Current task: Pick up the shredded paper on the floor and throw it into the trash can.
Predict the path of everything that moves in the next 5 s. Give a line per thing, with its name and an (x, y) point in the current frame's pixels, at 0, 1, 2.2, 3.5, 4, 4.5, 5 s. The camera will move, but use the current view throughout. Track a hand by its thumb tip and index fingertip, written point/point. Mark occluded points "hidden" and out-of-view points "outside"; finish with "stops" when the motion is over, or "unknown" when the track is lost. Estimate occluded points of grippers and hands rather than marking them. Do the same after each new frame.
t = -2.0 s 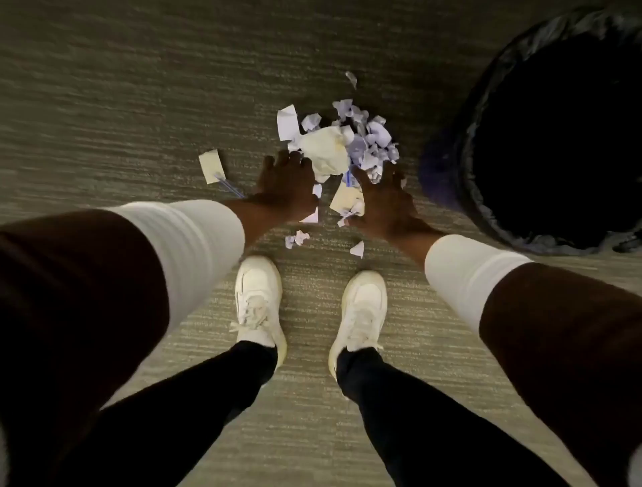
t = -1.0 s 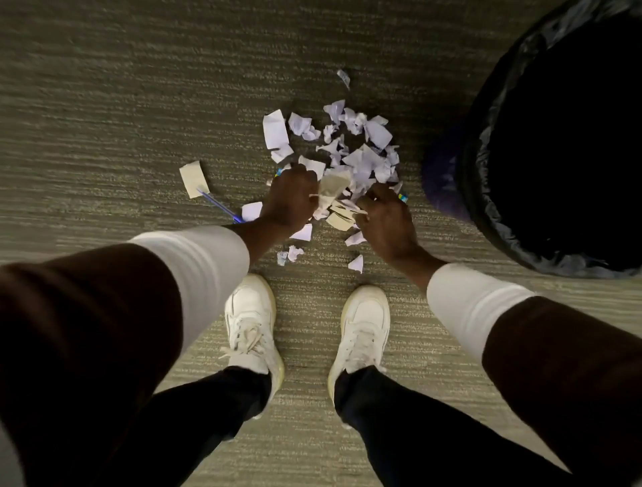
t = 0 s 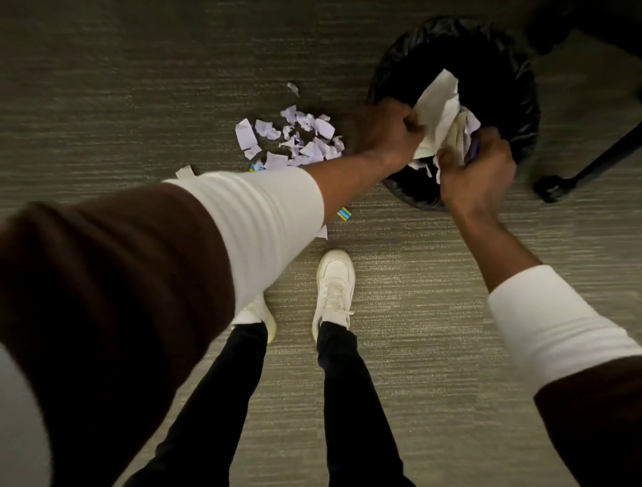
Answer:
bunch of torn paper scraps: (311, 153) (311, 153) (307, 199) (398, 145) (398, 145) hidden hidden
bunch of crumpled paper scraps: hidden hidden (317, 142) (317, 142) (317, 142) (317, 142) (298, 146)
left hand: (426, 122)/(413, 128) (302, 206)/(294, 156) (292, 205)/(286, 192) (389, 166)/(395, 132) (269, 191)/(247, 167) (279, 169)/(245, 134) (288, 156)/(282, 128)
right hand: (446, 151)/(467, 147) (316, 220)/(345, 173) (326, 213)/(327, 209) (427, 172)/(435, 165) (310, 208)/(325, 184) (298, 205)/(314, 145) (308, 186)/(299, 162)

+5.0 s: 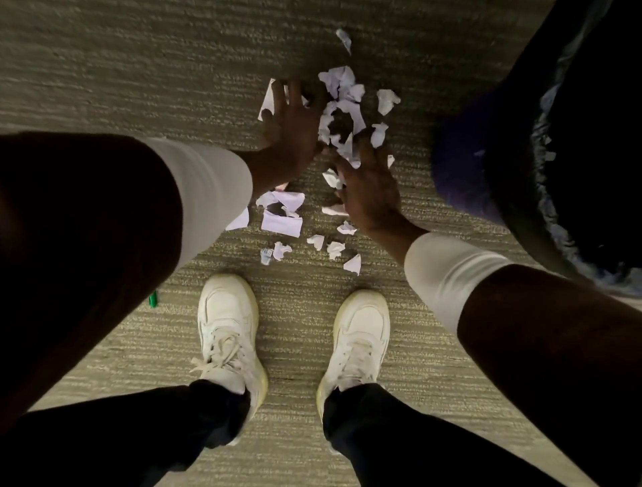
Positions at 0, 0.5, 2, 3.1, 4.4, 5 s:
bunch of crumpled paper scraps: (344, 131) (342, 187) outside hidden hidden hidden
handful of white paper scraps: (313, 233) (313, 233) (313, 233) (319, 227) (460, 200) (526, 148)
left hand: (322, 144)/(319, 97) (299, 170)/(303, 169) (533, 196)/(557, 185) (271, 263)/(288, 201) (534, 239)/(515, 213) outside
right hand: (343, 193)/(336, 155) (366, 215)/(360, 203) outside/(641, 245) (312, 262)/(335, 204) (572, 259)/(602, 234) outside

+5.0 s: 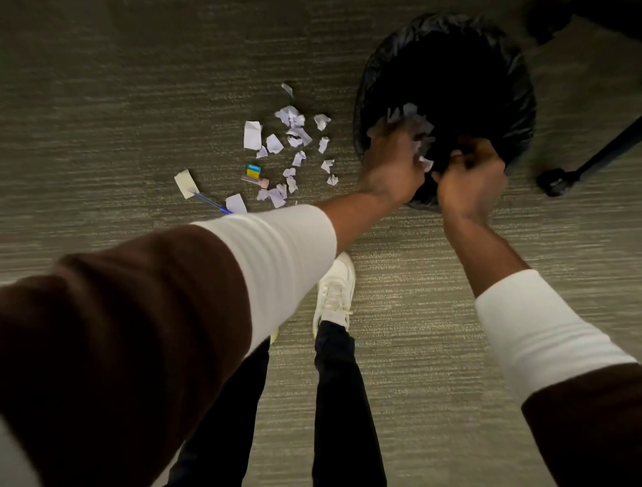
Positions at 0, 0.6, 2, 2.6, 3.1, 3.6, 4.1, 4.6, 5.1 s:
white rectangular paper piece: (253, 135) (253, 135) (253, 135) (253, 135) (253, 135) (253, 135) (253, 135) (263, 136) (267, 174)
handful of small paper scraps: (283, 186) (283, 186) (283, 210) (385, 165) (411, 136) hidden hidden hidden hidden
small crumpled paper bits: (329, 173) (329, 173) (329, 173) (329, 173) (329, 173) (329, 173) (329, 173) (309, 150) (310, 197)
left hand: (419, 162)/(417, 132) (268, 218)/(253, 213) (267, 211)/(268, 208) (359, 165)/(354, 160) (401, 123)/(385, 128) (275, 180)/(265, 184) (280, 168)/(251, 127) (267, 159)/(268, 144) (256, 175)/(261, 175)
right hand: (455, 153)/(453, 142) (303, 215)/(318, 197) (306, 213)/(300, 203) (395, 169)/(410, 151) (438, 158)/(440, 158) (317, 214)/(322, 196) (313, 187)/(323, 146) (308, 156)/(307, 137) (312, 204)/(313, 201)

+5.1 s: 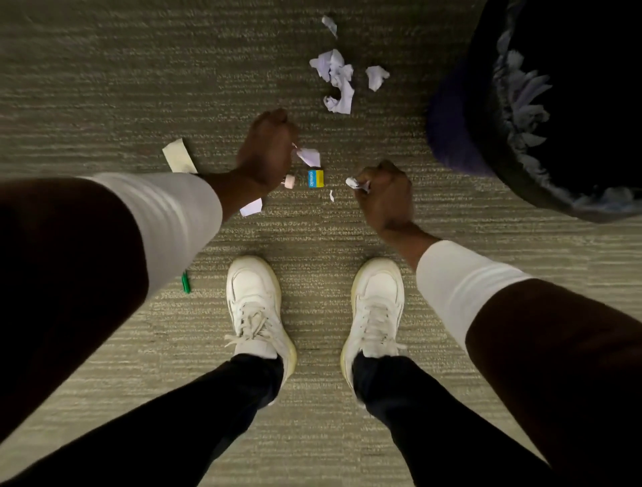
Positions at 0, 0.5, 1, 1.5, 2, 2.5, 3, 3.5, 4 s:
blue and yellow eraser: (316, 179) (316, 179) (316, 179) (316, 179) (316, 179) (325, 190) (335, 203) (348, 220) (633, 101)
white rectangular paper piece: (296, 148) (402, 174) outside hidden hidden hidden hidden hidden hidden
small crumpled paper bits: (356, 184) (434, 212) outside hidden hidden hidden hidden hidden hidden
clump of white paper scraps: (341, 85) (341, 85) (341, 85) (341, 85) (341, 85) (332, 85) (335, 131) (381, 200) (623, 111)
left hand: (281, 148)/(287, 149) (387, 179)/(397, 177) outside (429, 128)/(395, 147) (320, 194)/(290, 139) (310, 163)/(314, 156) (312, 189)/(314, 190) (335, 214)/(333, 213) (594, 107)/(586, 102)
right hand: (357, 194)/(360, 190) (427, 222)/(430, 209) outside (511, 204)/(496, 188) (362, 170)/(364, 134) (325, 102)/(323, 53) (341, 123)/(345, 125) (399, 213)/(389, 207) (628, 108)/(631, 119)

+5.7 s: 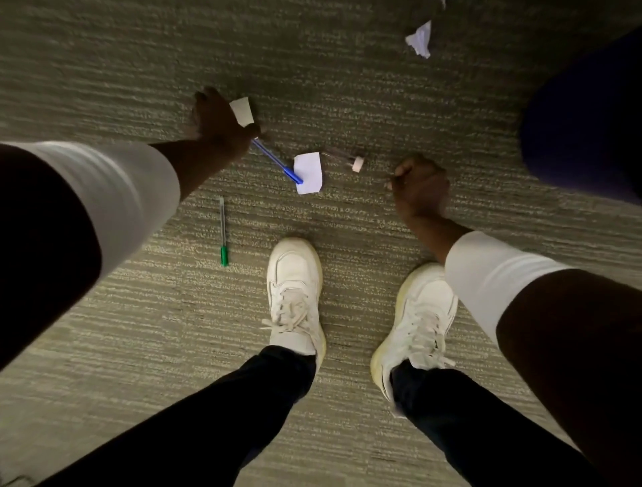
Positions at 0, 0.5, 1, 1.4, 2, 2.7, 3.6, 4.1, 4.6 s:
yellow paper note: hidden hidden (240, 128) (241, 123) (319, 160) (327, 180) outside outside hidden
small white paper square: (308, 173) (308, 173) (306, 167) (340, 186) (400, 183) (426, 204) outside hidden hidden
right hand: (390, 180)/(396, 179) (357, 190)/(358, 187) (308, 176)/(322, 169) (348, 187)/(347, 185) (385, 179)/(400, 182) (410, 202)/(419, 212) outside outside (577, 176)/(561, 166)

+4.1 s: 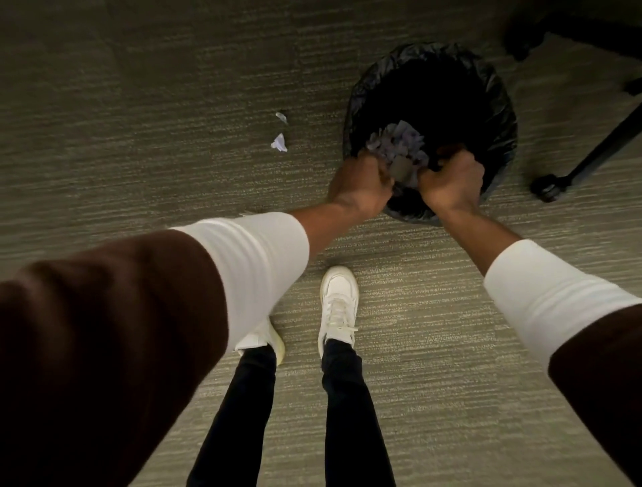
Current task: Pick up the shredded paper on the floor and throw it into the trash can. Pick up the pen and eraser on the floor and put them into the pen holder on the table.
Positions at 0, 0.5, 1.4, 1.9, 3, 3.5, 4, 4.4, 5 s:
clear tube with pink cap: (253, 217) (253, 217) (253, 217) (253, 217) (253, 217) (253, 217) (253, 217) (241, 232) (222, 255)
crumpled triangular paper scrap: (279, 143) (279, 143) (280, 143) (259, 188) (398, 168) hidden hidden hidden hidden
small narrow paper scrap: (282, 117) (282, 117) (277, 117) (282, 171) hidden hidden hidden hidden hidden
left hand: (388, 179)/(385, 181) (284, 205)/(283, 209) (277, 161)/(282, 144) (255, 192)/(260, 191) (392, 172)/(387, 170) (351, 203)/(357, 202) (260, 254)/(255, 245) (244, 221)/(249, 207) (213, 273)/(211, 260)
right hand: (425, 167)/(434, 163) (318, 210)/(310, 207) (279, 123)/(278, 119) (283, 166)/(283, 167) (424, 169)/(418, 164) (397, 180)/(398, 186) (309, 250)/(307, 252) (283, 254)/(287, 256) (253, 263)/(254, 263)

